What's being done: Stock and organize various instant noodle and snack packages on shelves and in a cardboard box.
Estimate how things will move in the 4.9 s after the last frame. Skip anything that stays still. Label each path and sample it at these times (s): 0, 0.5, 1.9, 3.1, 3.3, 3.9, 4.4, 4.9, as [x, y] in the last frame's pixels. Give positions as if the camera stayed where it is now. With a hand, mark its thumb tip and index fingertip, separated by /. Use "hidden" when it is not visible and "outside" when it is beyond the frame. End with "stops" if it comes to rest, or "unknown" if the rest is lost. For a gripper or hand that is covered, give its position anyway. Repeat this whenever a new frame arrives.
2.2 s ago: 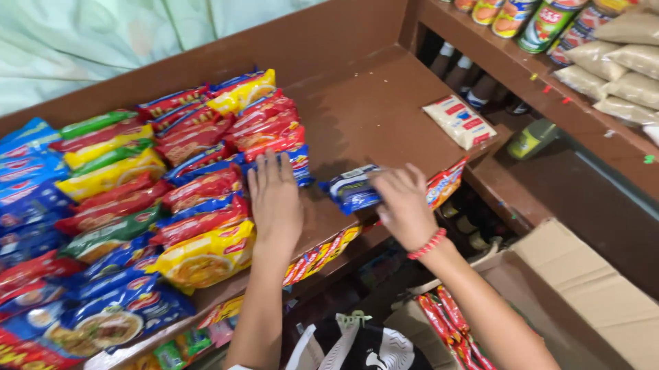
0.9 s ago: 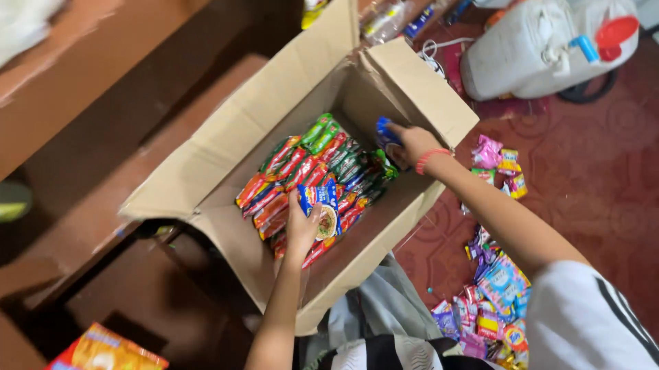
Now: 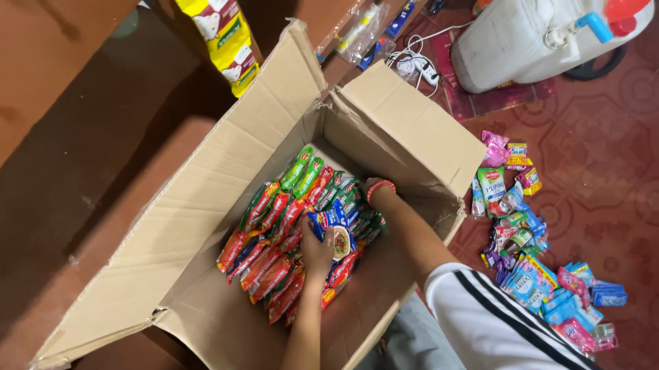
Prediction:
blue beef noodle packet: [334, 228] [319, 211] [351, 173] hidden hidden hidden hidden hidden
left hand: [331, 225]/[308, 213] [307, 212]/[293, 202] [339, 252]/[328, 228] outside outside outside outside outside
right hand: [370, 199]/[370, 191] [318, 205]/[326, 200] [360, 184]/[357, 162] outside outside outside outside outside

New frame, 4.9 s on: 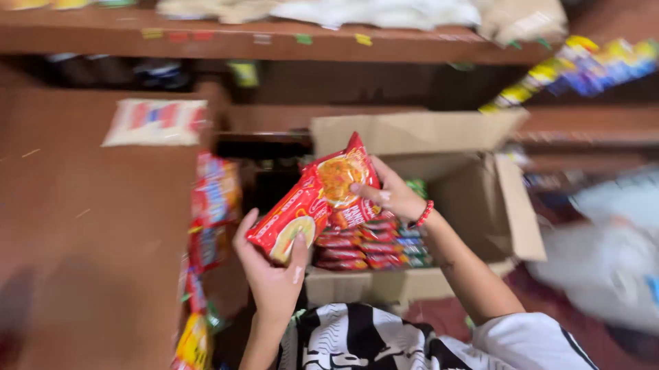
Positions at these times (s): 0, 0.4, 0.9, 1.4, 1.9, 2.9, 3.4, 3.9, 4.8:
red chicken noodle packet: [290, 221] [413, 203] [418, 207] [404, 207] [423, 197] [432, 196] stops
red pancit canton packet: [347, 185] [482, 200] [455, 191] [437, 214] [447, 224] stops
left hand: [297, 237]/[250, 216] [411, 210]/[398, 197] [414, 215]/[405, 207] [398, 210]/[395, 198] [416, 202]/[424, 191] [398, 222]/[406, 206] [397, 207]/[398, 190] [236, 265]/[219, 231] outside
right hand: [351, 188]/[347, 162] [478, 216]/[489, 197] [450, 219]/[458, 195] [434, 230]/[438, 222] [420, 200]/[425, 195] [431, 209]/[439, 196] [407, 209]/[398, 201] [263, 244]/[245, 229] outside

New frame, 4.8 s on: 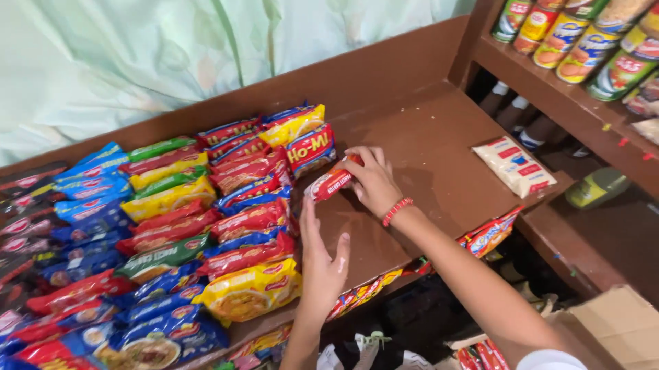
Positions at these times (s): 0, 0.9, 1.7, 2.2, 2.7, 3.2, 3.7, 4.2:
red spicy pancit canton packet: [333, 181] [630, 343] outside outside outside outside stops
left hand: [346, 235]/[311, 198] [609, 305]/[598, 302] outside outside outside outside stops
right hand: [360, 189]/[343, 170] [627, 348]/[630, 323] outside outside outside outside outside outside

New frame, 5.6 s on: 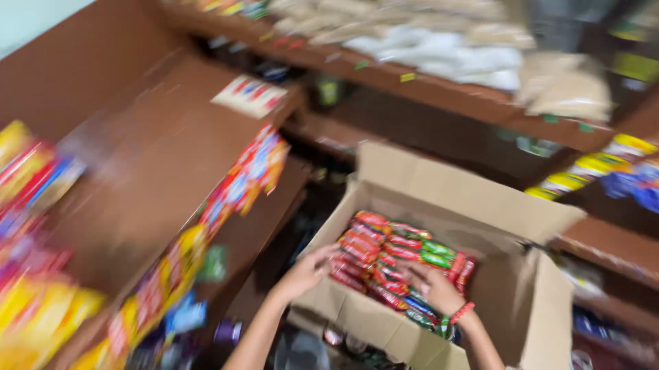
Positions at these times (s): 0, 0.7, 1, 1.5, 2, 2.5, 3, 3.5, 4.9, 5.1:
red and blue Ho-Mi packet: [43, 180] [43, 180] [43, 180] [46, 212] [106, 202] [269, 203] [422, 302] [380, 301] [351, 302] [342, 295]
yellow noodle packet: [10, 146] [10, 146] [10, 146] [10, 146] [74, 180] [124, 160] [336, 249] [361, 256] [352, 293] [349, 299]
left hand: [332, 265]/[340, 245] outside outside outside [64, 188]/[58, 171] [133, 164]/[112, 135] [341, 243]/[344, 223] [354, 263]/[361, 248] [339, 293]/[346, 292] [330, 304]/[332, 305]
right hand: [403, 281]/[396, 267] [176, 331]/[162, 317] [56, 277]/[23, 263] [54, 223]/[4, 203] [103, 214]/[101, 197] [273, 196]/[281, 183] [422, 304]/[430, 289] [388, 313]/[389, 290] [347, 301]/[343, 293] [348, 298]/[344, 291]

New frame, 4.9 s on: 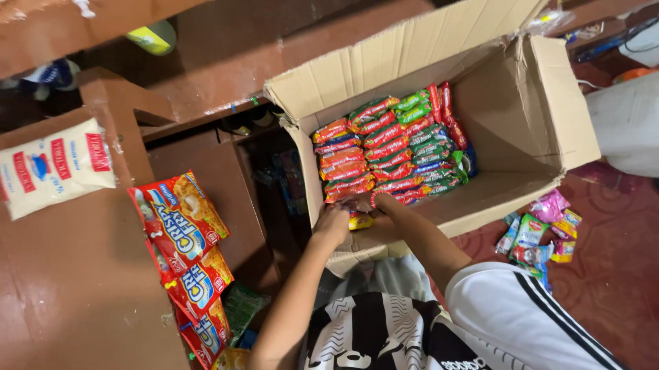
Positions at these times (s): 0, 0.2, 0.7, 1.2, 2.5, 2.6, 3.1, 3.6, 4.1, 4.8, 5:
red and blue Ho-Mi packet: [350, 207] [339, 210] hidden hidden hidden hidden hidden [339, 243] stops
yellow noodle packet: [357, 221] [358, 223] [346, 244] stops
yellow noodle packet: outside outside outside outside outside outside [360, 217] [334, 214] [341, 221] [350, 229] [350, 229]
red pancit canton packet: outside outside outside outside outside outside outside [299, 289] [327, 260] [337, 223] [337, 216]
left hand: [341, 221]/[345, 213] [341, 234]/[342, 231] [321, 241]/[327, 227] outside outside outside [241, 363]/[215, 333] [310, 252]/[288, 236] [339, 227]/[331, 206] [341, 212]/[339, 203] [339, 225]/[335, 207]
right hand: [347, 210]/[337, 205] [347, 209]/[338, 204] [342, 212]/[333, 206] outside outside outside [372, 213]/[366, 190] [346, 220]/[339, 202] [351, 227]/[343, 216] [368, 231]/[346, 210] [370, 232]/[342, 211]

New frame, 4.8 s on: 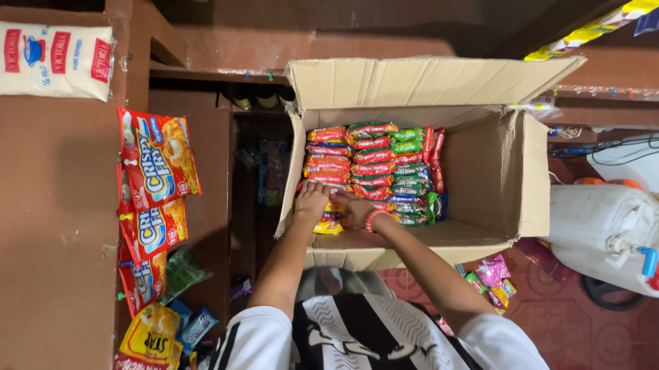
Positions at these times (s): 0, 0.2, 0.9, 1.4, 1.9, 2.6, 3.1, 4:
red pancit canton packet: [323, 189] [325, 184] [258, 280] stops
red and blue Ho-Mi packet: outside outside outside outside outside outside outside [380, 177]
blue beef noodle packet: hidden hidden hidden hidden hidden outside outside [300, 181]
left hand: [323, 194]/[323, 185] [316, 205]/[317, 188] [278, 237]/[270, 207] outside outside outside outside [305, 178]/[314, 149]
right hand: [342, 217]/[329, 190] [343, 219]/[324, 192] [310, 205]/[286, 185] outside outside outside outside [382, 186]/[388, 162]

